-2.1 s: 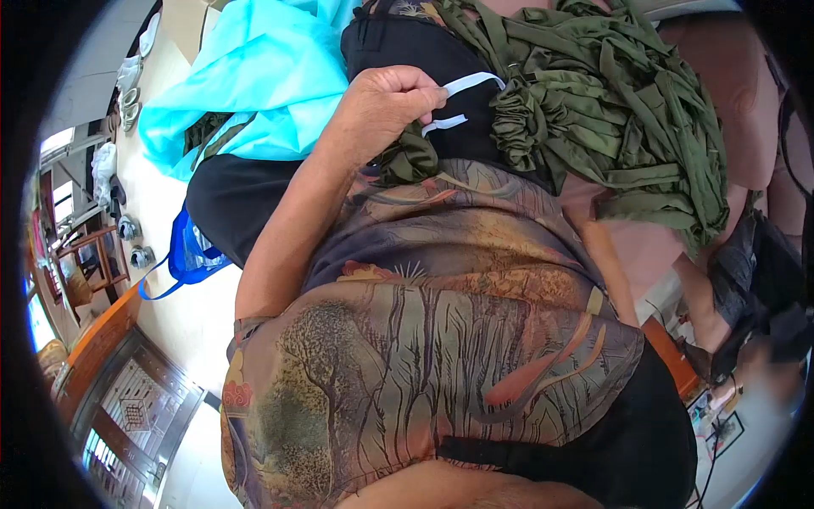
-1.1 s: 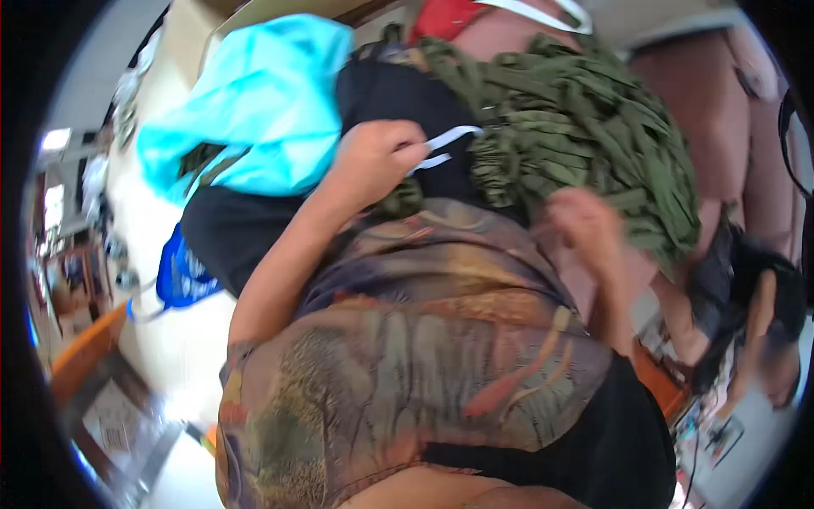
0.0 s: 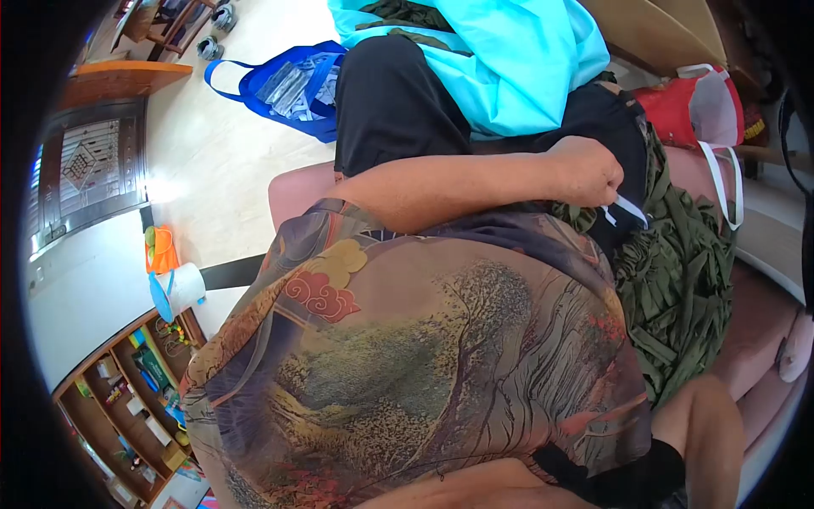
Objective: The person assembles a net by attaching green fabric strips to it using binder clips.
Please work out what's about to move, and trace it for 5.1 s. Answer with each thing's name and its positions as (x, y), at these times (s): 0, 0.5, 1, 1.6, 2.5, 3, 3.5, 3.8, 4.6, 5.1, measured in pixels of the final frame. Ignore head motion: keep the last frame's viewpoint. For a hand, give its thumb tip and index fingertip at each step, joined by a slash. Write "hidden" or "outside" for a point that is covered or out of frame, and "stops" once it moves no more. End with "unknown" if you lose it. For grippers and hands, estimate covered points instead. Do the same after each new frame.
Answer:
green gathered fabric scrunchie with white elastic: (575, 215) (569, 216) (579, 213) (575, 212) (574, 211) (579, 217) (589, 226) (592, 234) stops
small black thread snips: hidden hidden hidden hidden (613, 320) (626, 312) (635, 259) (637, 253) stops
white elastic strip: (631, 209) (632, 207) (637, 211) (631, 211) (629, 205) (635, 210) (648, 217) (645, 216) (642, 221) (648, 227)
left hand: (610, 199)/(602, 195) (612, 196)/(602, 193) (618, 197)/(608, 197) (615, 195)/(604, 198) (611, 196)/(611, 199) (619, 204)/(623, 208) (642, 215)/(640, 215) (645, 214)/(649, 220) (628, 222)/(630, 220) (639, 223)/(632, 226)

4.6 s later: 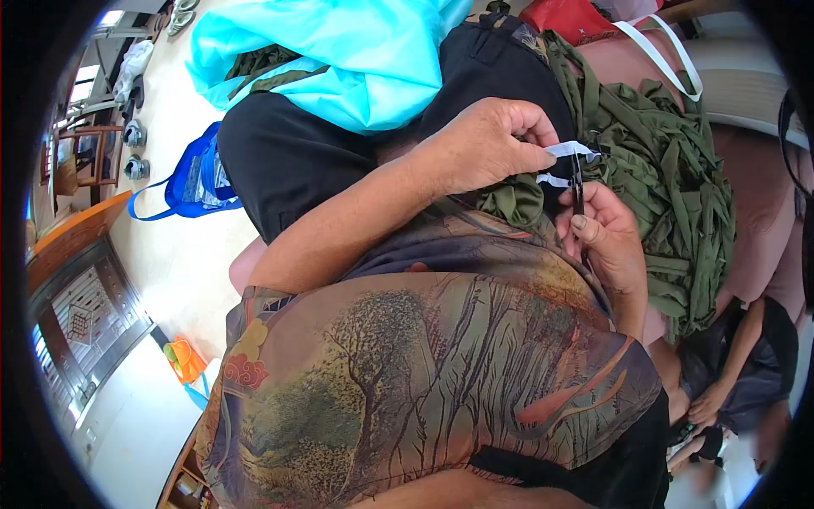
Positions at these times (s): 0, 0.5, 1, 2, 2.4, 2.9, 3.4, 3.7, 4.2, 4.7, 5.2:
green gathered fabric scrunchie with white elastic: (513, 200) (506, 198) (509, 198) (518, 201) (515, 200) (513, 200) (512, 201) (513, 202) (512, 201) (520, 146) (521, 158)
white elastic strip: (567, 149) (578, 152) (570, 152) (577, 148) (574, 145) (574, 145) (573, 147) (578, 147) (572, 132) stops
left hand: (550, 160)/(554, 154) (563, 155)/(558, 160) (550, 153)/(558, 158) (559, 159)/(558, 155) (559, 159)/(556, 157) (556, 158)/(553, 159) (552, 163)/(550, 164) (555, 168)/(552, 168) (555, 165)/(550, 166) (529, 97)/(531, 96) (523, 113)/(523, 111)
right hand: (574, 212)/(566, 199) (575, 210)/(566, 197) (577, 208)/(566, 194) (576, 206)/(564, 193) (573, 204)/(562, 191) (572, 202)/(560, 193) (575, 204)/(563, 200) (570, 201)/(559, 192) (576, 203)/(565, 194) (615, 272)/(620, 264) (561, 99)/(532, 105)

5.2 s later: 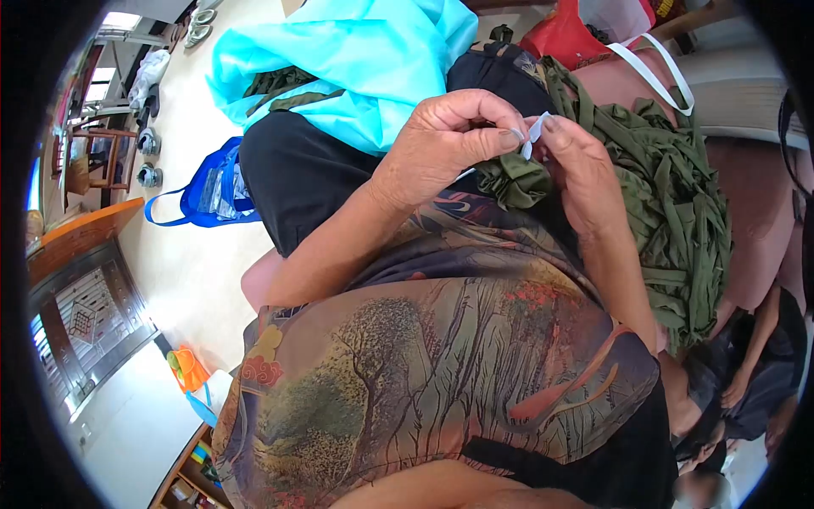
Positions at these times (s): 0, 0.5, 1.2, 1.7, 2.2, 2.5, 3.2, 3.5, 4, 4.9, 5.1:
green gathered fabric scrunchie with white elastic: (515, 178) (494, 166) (417, 144) (441, 152) (445, 153) (465, 179) (453, 171) (505, 162) (557, 146) (559, 151) (549, 143)
thin metal threading rod: (467, 173) (442, 175) hidden hidden hidden hidden hidden (540, 193) (551, 190) (564, 193) (559, 192)
left hand: (515, 138)/(515, 137) (502, 111)/(504, 108) (408, 69)/(409, 70) (439, 143)/(434, 139) (452, 143)/(444, 136) (480, 171)/(470, 163) (461, 153)/(456, 150) (511, 140)/(507, 135) (573, 125)/(567, 118) (569, 116)/(564, 114) (545, 104)/(540, 103)
right hand: (551, 124)/(526, 131) (505, 145)/(497, 122) (476, 124)/(471, 110) (463, 117)/(470, 109) (484, 125)/(489, 127) (489, 115)/(499, 116) (490, 107)/(462, 83) (542, 114)/(539, 102) (592, 107)/(588, 99) (585, 118)/(565, 111) (575, 118)/(560, 114)

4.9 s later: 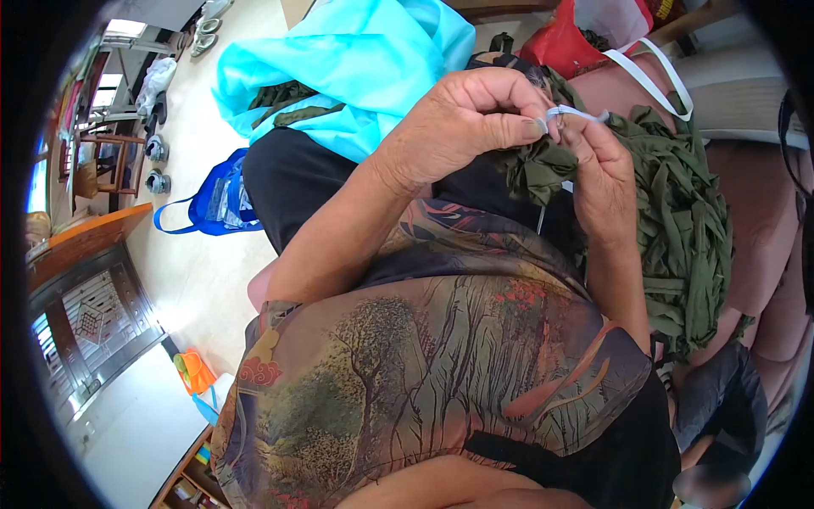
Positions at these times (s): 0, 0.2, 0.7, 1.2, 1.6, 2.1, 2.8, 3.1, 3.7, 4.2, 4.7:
green gathered fabric scrunchie with white elastic: (539, 167) (529, 159) (519, 110) (505, 137) (493, 154) (472, 159) (433, 174) (436, 168) (446, 188) (463, 195) (435, 115)
thin metal threading rod: (544, 207) (540, 207) hidden hidden hidden hidden (529, 172) (528, 169) (478, 166) (483, 162) (510, 187)
left hand: (545, 133)/(540, 130) (521, 122)/(517, 121) (517, 117)/(517, 112) (448, 74)/(453, 71) (470, 96)/(482, 95) (449, 140)/(469, 136) (428, 138)/(454, 124) (427, 135)/(442, 135) (447, 154)/(449, 155) (478, 141)/(480, 141) (423, 69)/(432, 65)
right hand: (567, 131)/(548, 125) (556, 133)/(543, 129) (501, 134)/(518, 87) (502, 142)/(506, 126) (484, 161)/(487, 141) (467, 176)/(460, 154) (469, 154)/(467, 140) (470, 155)/(466, 139) (475, 171)/(485, 163) (480, 165)/(490, 162) (473, 122)/(477, 106)

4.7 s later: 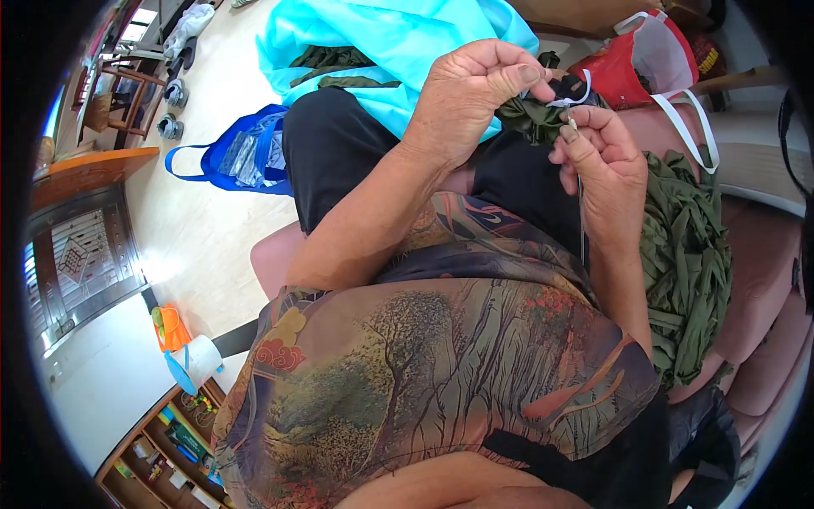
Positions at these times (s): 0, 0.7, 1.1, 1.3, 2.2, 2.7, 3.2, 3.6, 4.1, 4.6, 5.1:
green gathered fabric scrunchie with white elastic: (532, 117) (541, 140) (532, 139) (530, 143) (501, 138) (482, 144) (467, 167) (472, 170) (478, 162) (484, 172) (511, 158)
thin metal threading rod: (581, 201) (578, 210) (569, 222) (570, 207) (550, 129) (616, 174) (605, 134) (625, 141) (608, 161) (554, 125) (571, 133)
left hand: (535, 72)/(540, 71) (561, 135)/(562, 94) (523, 133)/(545, 113) (548, 139)/(550, 124) (507, 84)/(503, 90) (500, 112)/(503, 113) (499, 125)/(501, 130) (505, 140)/(510, 142) (506, 135)/(509, 129) (511, 151)/(511, 140) (542, 141)/(539, 130)
right hand: (562, 134)/(567, 120) (563, 114)/(560, 118) (556, 125)/(558, 134) (562, 121)/(564, 139) (542, 123)/(545, 105) (549, 136)/(549, 133) (543, 151)/(545, 144) (554, 144)/(560, 143) (538, 130)/(541, 125) (534, 129)/(542, 113) (560, 122)/(574, 104)

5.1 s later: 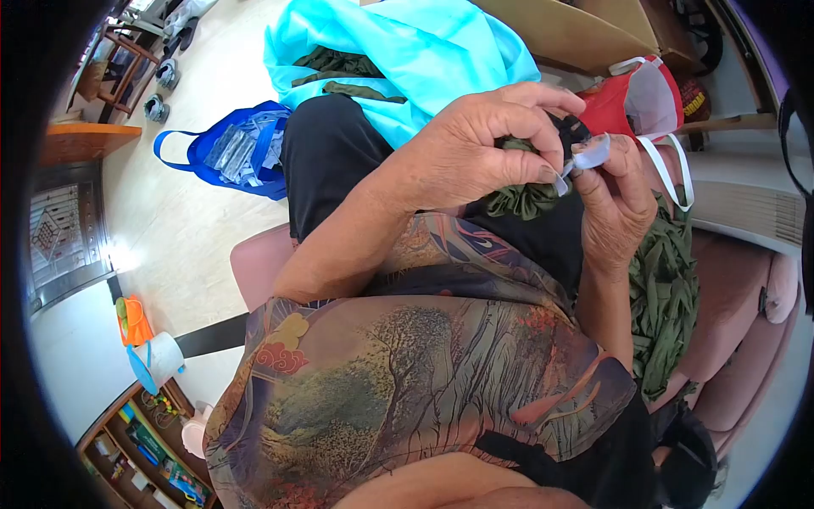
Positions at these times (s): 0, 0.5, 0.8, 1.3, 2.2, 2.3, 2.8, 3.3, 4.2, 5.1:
green gathered fabric scrunchie with white elastic: (523, 191) (560, 214) (594, 227) (602, 220) (555, 242) (555, 245) (566, 222) (560, 215) (576, 266) (587, 261)
thin metal threading rod: (576, 174) (608, 199) (646, 211) (544, 146) (525, 179) (524, 182) (603, 200) hidden hidden hidden
left hand: (555, 180)/(553, 170) (586, 196)/(586, 184) (624, 212)/(623, 202) (604, 195)/(603, 189) (577, 225)/(573, 216) (577, 226)/(574, 220) (583, 198)/(580, 192) (572, 189)/(571, 188) (597, 238)/(590, 238) (601, 231)/(600, 227)
right hand: (567, 163)/(582, 150) (605, 201)/(617, 182) (642, 218)/(648, 194) (639, 217)/(643, 192) (609, 219)/(612, 218) (608, 209)/(609, 210) (603, 186)/(599, 183) (591, 196)/(592, 188) (598, 248)/(599, 251) (616, 257)/(615, 253)

